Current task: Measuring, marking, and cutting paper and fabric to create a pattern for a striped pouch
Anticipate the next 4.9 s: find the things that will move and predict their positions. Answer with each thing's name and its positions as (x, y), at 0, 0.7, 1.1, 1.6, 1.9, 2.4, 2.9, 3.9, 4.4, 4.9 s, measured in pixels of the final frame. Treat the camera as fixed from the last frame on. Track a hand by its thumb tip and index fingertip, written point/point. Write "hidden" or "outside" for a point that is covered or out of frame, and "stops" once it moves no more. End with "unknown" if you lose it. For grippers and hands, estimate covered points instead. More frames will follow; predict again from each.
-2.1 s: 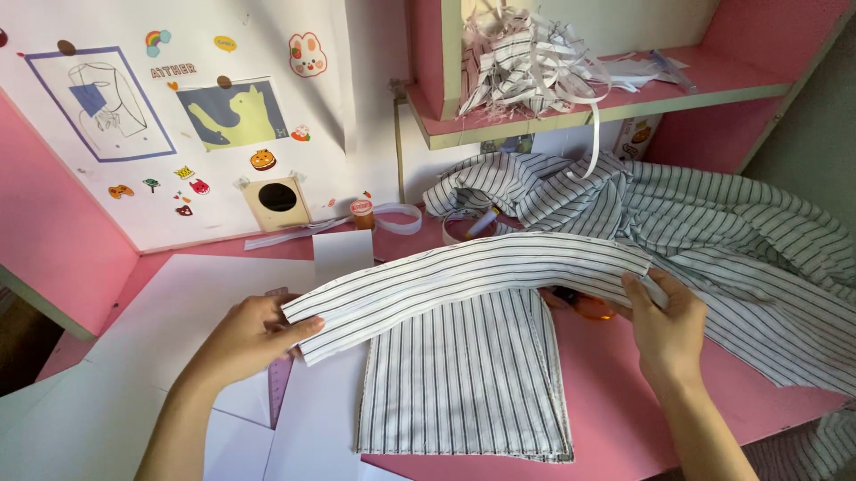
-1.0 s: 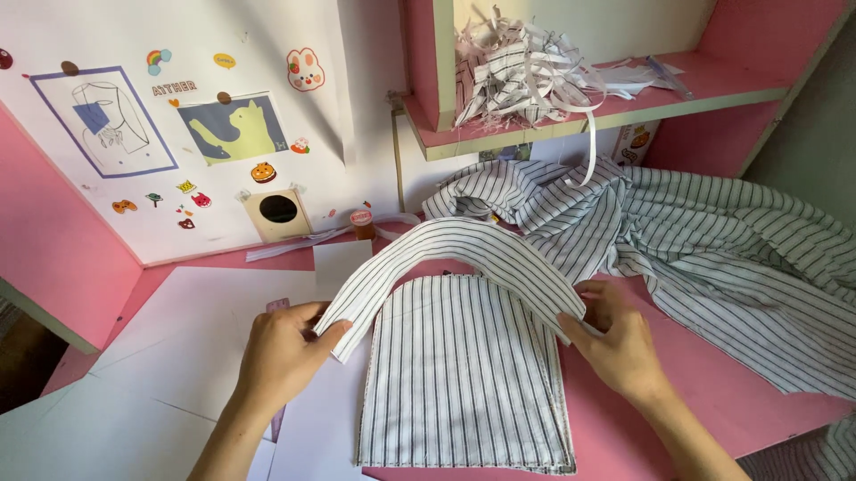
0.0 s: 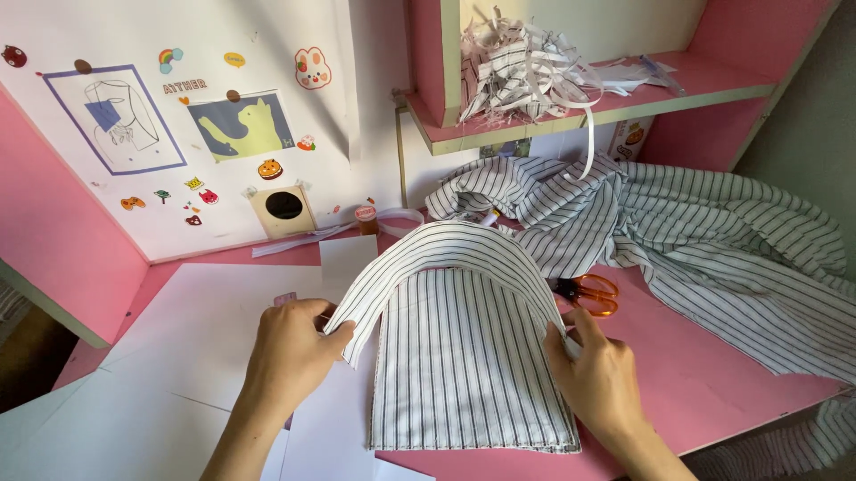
long white paper strip: (337, 401) (337, 401) (337, 401) (337, 401) (337, 401) (337, 401) (337, 401) (337, 401) (337, 401) (320, 444)
left hand: (346, 321)/(344, 341) (366, 344)/(370, 345) (362, 348)/(366, 352) (361, 343)/(372, 333) (366, 344)/(371, 341) (365, 344)/(378, 327) (382, 351)/(380, 315) (316, 303)/(301, 275) (338, 350)/(308, 311) (332, 344)/(310, 324)
right hand: (553, 331)/(563, 331) (561, 327)/(599, 372) (565, 335)/(597, 378) (563, 340)/(584, 376) (550, 347)/(576, 372) (544, 341)/(577, 374) (588, 340)/(556, 329) (614, 327)/(569, 327) (594, 322)/(603, 383) (595, 321)/(602, 387)

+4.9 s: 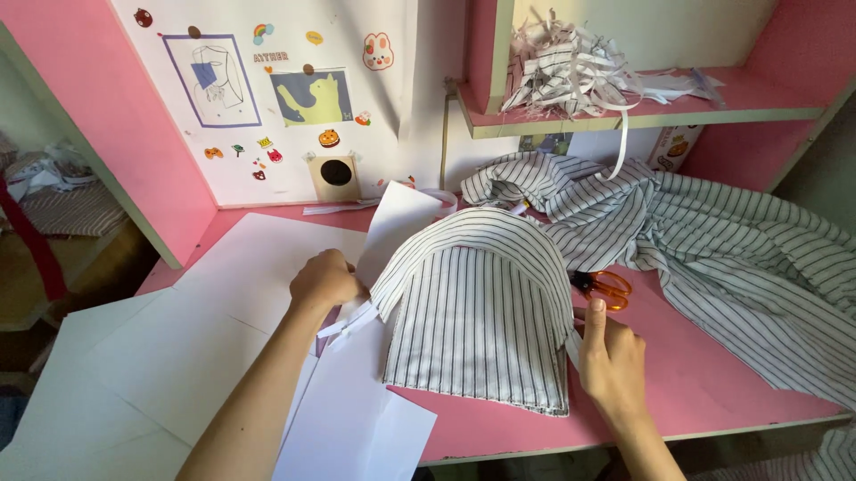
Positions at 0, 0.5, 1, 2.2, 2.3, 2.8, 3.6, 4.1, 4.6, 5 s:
striped fabric zipper strip: (481, 227) (488, 232) (498, 232) (498, 232) (498, 232) (498, 232) (498, 232) (498, 233) (492, 234) (487, 233)
long white paper strip: (345, 367) (215, 221) (420, 310) (495, 437) (499, 422) (485, 382) (478, 437) (485, 437) (480, 425) (484, 423)
left hand: (365, 292)/(348, 275) (181, 151)/(152, 179) (482, 348)/(514, 309) (323, 416)/(318, 420) (321, 402)/(321, 403) (320, 342)/(316, 357) (375, 324)/(370, 301) (380, 310)/(376, 339) (381, 310)/(356, 346) (380, 311)/(356, 346)
right hand: (600, 302)/(598, 364) (604, 303)/(601, 365) (740, 299)/(609, 295) (679, 432)/(674, 425) (688, 434)/(682, 427) (651, 414)/(649, 409) (621, 429)/(624, 429) (613, 429)/(614, 426) (613, 411)/(620, 408) (609, 394)/(602, 381)

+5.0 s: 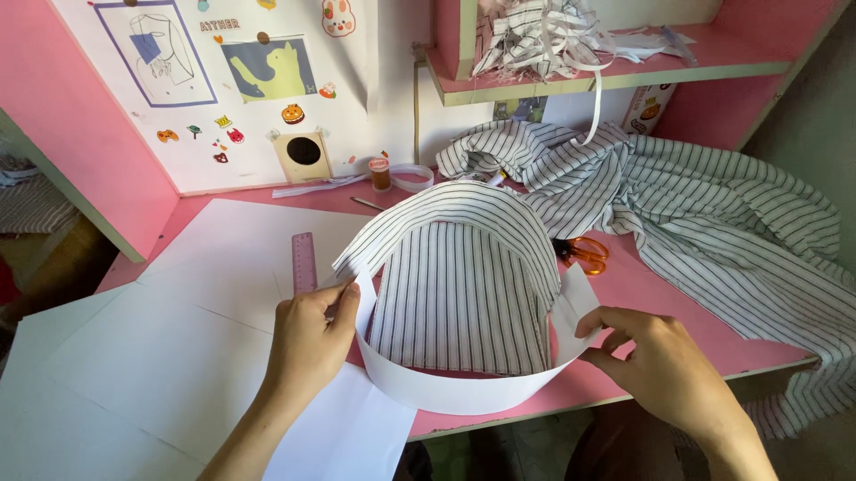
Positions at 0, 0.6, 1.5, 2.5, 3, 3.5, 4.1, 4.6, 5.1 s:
striped fabric zipper strip: (457, 202) (452, 202) (453, 200) (456, 197) (456, 197) (456, 197) (456, 197) (433, 183) (410, 183)
striped fabric pouch panel: (457, 297) (457, 297) (457, 297) (457, 297) (457, 297) (457, 297) (457, 297) (457, 297) (440, 250)
long white paper strip: (461, 394) (457, 395) (465, 356) (464, 365) (446, 367) (400, 280) (360, 346) (384, 365) (387, 363)
left hand: (352, 290)/(329, 327) (353, 291)/(334, 329) (351, 291)/(341, 327) (347, 298)/(326, 265) (247, 306)/(237, 238) (264, 249)/(191, 171) (434, 296)/(392, 292) (456, 318)/(416, 312) (451, 322)/(411, 317)
right hand: (585, 355)/(578, 343) (569, 359)/(566, 332) (578, 361)/(629, 363) (576, 349)/(577, 333) (615, 349)/(592, 345) (516, 279)/(515, 266) (506, 254)/(511, 221) (516, 222)/(536, 222) (491, 249)/(513, 229)

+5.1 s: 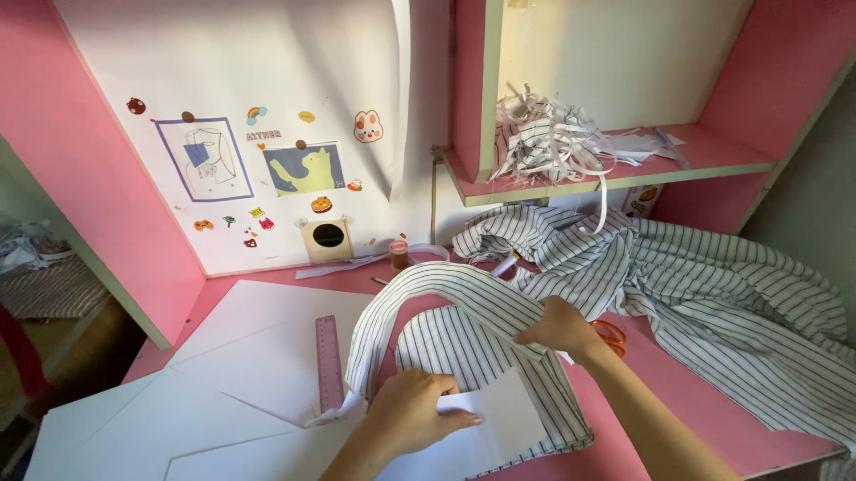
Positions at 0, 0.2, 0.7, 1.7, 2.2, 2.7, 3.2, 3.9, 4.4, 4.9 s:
striped fabric zipper strip: (435, 278) (408, 252) (209, 342) (183, 352) stops
striped fabric pouch panel: (475, 361) (460, 350) (269, 329) (258, 372) stops
long white paper strip: (415, 465) (336, 451) (463, 442) (415, 445) (407, 441) (417, 441) (422, 433) (420, 433) (409, 430) (421, 425)
pink transparent ruler: (329, 363) (329, 363) (329, 363) (329, 363) (329, 363) (329, 363) (366, 375) (377, 354) (385, 301) (515, 402)
orange pencil: hidden hidden (496, 323) (496, 323) (507, 308) (523, 344) (530, 340) (534, 338) (537, 339) (551, 331)
left hand: (480, 422)/(440, 415) (484, 429)/(452, 410) (472, 398)/(459, 388) (480, 366)/(450, 359) (357, 361)/(330, 350) (363, 356)/(341, 342) (362, 342)/(355, 332) (395, 326)/(367, 311) (425, 235)/(411, 237) outside/(543, 479)
right hand: (513, 340)/(533, 318) (499, 312)/(510, 306) (340, 289)/(329, 289) (514, 340)/(531, 347) (507, 327)/(519, 338) (532, 388)/(554, 395) (529, 381)/(552, 389) (531, 375)/(542, 385) (533, 372)/(541, 381) (546, 362)/(544, 343)

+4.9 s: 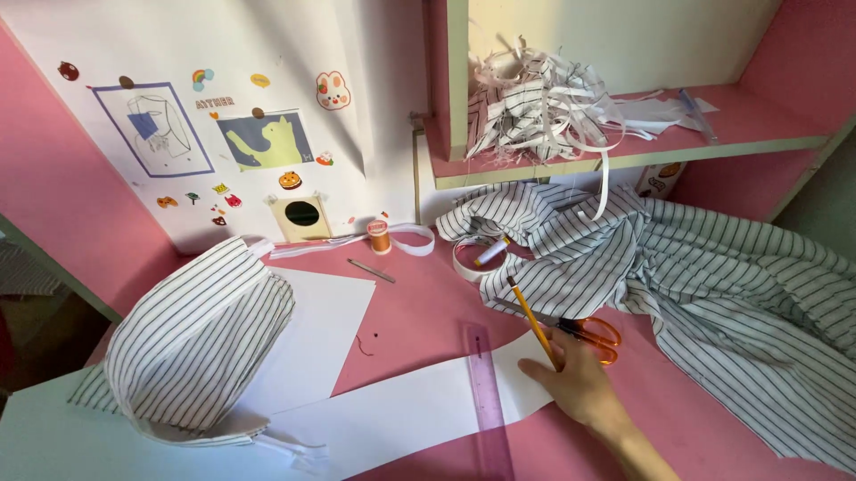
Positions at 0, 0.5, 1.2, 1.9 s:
long white paper strip: (381, 421) (366, 406) stops
orange pencil: (534, 323) (542, 315) (541, 316) (572, 320)
left hand: outside (505, 454)/(498, 344) (503, 450)/(485, 365) (501, 443)/(473, 364)
right hand: (522, 361)/(525, 337) (529, 355)/(535, 327) (531, 354)/(537, 324) (575, 306)/(580, 340)

